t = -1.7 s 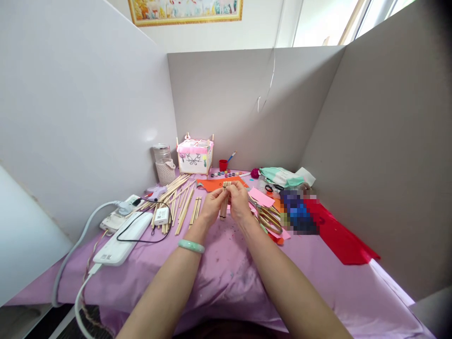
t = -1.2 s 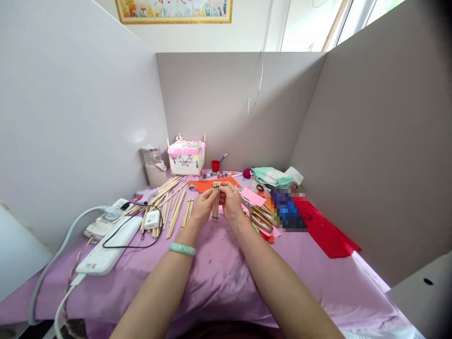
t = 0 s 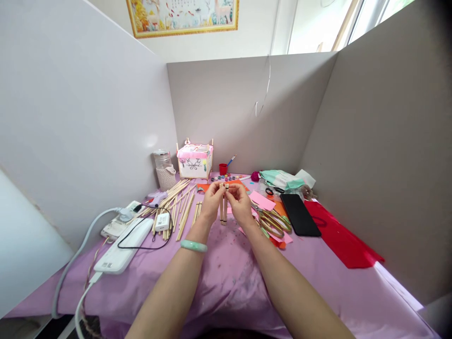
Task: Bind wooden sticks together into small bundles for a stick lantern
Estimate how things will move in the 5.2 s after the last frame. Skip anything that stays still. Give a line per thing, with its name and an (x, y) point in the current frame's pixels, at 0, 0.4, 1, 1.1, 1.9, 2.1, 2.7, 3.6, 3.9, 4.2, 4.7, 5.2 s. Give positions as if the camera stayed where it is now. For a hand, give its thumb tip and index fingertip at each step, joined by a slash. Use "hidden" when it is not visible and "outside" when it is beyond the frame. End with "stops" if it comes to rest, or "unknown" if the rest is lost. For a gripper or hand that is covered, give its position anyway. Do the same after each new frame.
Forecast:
left hand: (227, 187)/(225, 187) (227, 189)/(225, 188) (227, 190)/(226, 190) (228, 190)/(226, 190) (229, 193)/(227, 191) (228, 193)/(228, 190) (226, 191)/(224, 188) (226, 193)/(224, 189) (227, 191)/(225, 189) (228, 193)/(229, 190) (228, 195)/(228, 192) (229, 197)/(229, 196)
right hand: (227, 192)/(228, 188) (231, 188)/(230, 191) (228, 193)/(232, 196) (229, 192)/(231, 194) (230, 194)/(232, 194) (228, 193)/(229, 192) (226, 193)/(224, 194) (226, 194)/(224, 195) (226, 193)/(225, 196) (228, 193)/(227, 195) (228, 197)/(229, 197) (226, 188)/(222, 190)

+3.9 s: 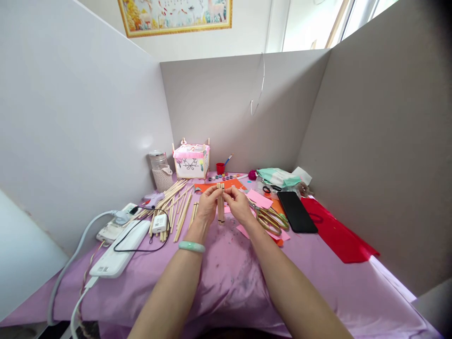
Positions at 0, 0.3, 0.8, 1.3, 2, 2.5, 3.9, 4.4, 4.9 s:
bundle of wooden sticks with black ties: (220, 203) (222, 204) (221, 203) (221, 203) (222, 204) (222, 205) (219, 214) stops
left hand: (223, 190)/(222, 188) (225, 192)/(226, 189) (224, 195)/(225, 191) (225, 197)/(226, 195) (226, 199)/(228, 197) (227, 200)/(229, 198) (221, 194)/(220, 205) stops

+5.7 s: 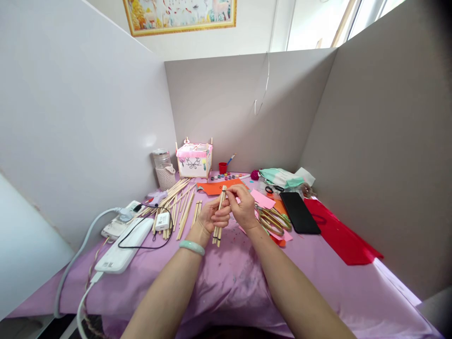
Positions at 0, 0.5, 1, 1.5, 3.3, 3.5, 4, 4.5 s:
bundle of wooden sticks with black ties: (220, 215) (223, 204) (227, 207) (218, 203) hidden hidden hidden (223, 205)
left hand: (224, 197)/(222, 205) (225, 190)/(225, 197) (224, 191)/(223, 189) (219, 190)/(214, 186) unknown
right hand: (230, 192)/(227, 194) (232, 189)/(228, 192) (228, 191)/(225, 191) (218, 198)/(217, 203) unknown

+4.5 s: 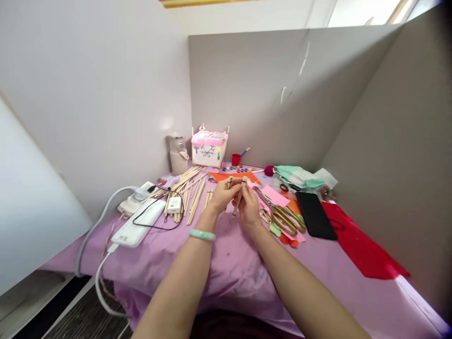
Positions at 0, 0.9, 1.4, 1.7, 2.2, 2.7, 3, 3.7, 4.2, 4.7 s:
left hand: (247, 185)/(248, 182) (243, 184)/(242, 185) (242, 183)/(241, 184) (238, 180)/(236, 181) (240, 186)/(244, 179) (243, 187)/(243, 184) (240, 184)/(240, 182) (242, 186)/(243, 185) stops
right hand: (243, 187)/(239, 188) (244, 184)/(242, 193) (241, 184)/(239, 193) (231, 193)/(231, 197) (235, 199)/(233, 201) (235, 201)/(234, 203) (236, 201)/(232, 200) (236, 203)/(234, 205) (235, 203)/(234, 206) (249, 184)/(243, 184)

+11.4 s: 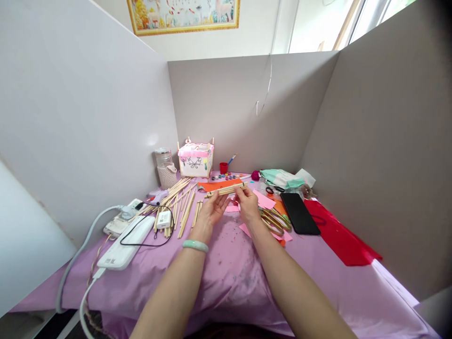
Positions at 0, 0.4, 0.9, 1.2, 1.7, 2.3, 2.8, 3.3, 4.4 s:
bundle of wooden sticks with black ties: (226, 190) (225, 202) (223, 199) (223, 201) stops
left hand: (217, 191)/(220, 191) (217, 188)/(219, 189) (222, 190)/(223, 188) stops
right hand: (237, 186)/(237, 190) (229, 193)/(229, 196) (222, 206)/(218, 206) (222, 208)/(221, 211) (224, 210)/(223, 213) (224, 210)/(223, 215) (224, 211)/(225, 214) (226, 190)/(225, 187) (227, 189)/(223, 187)

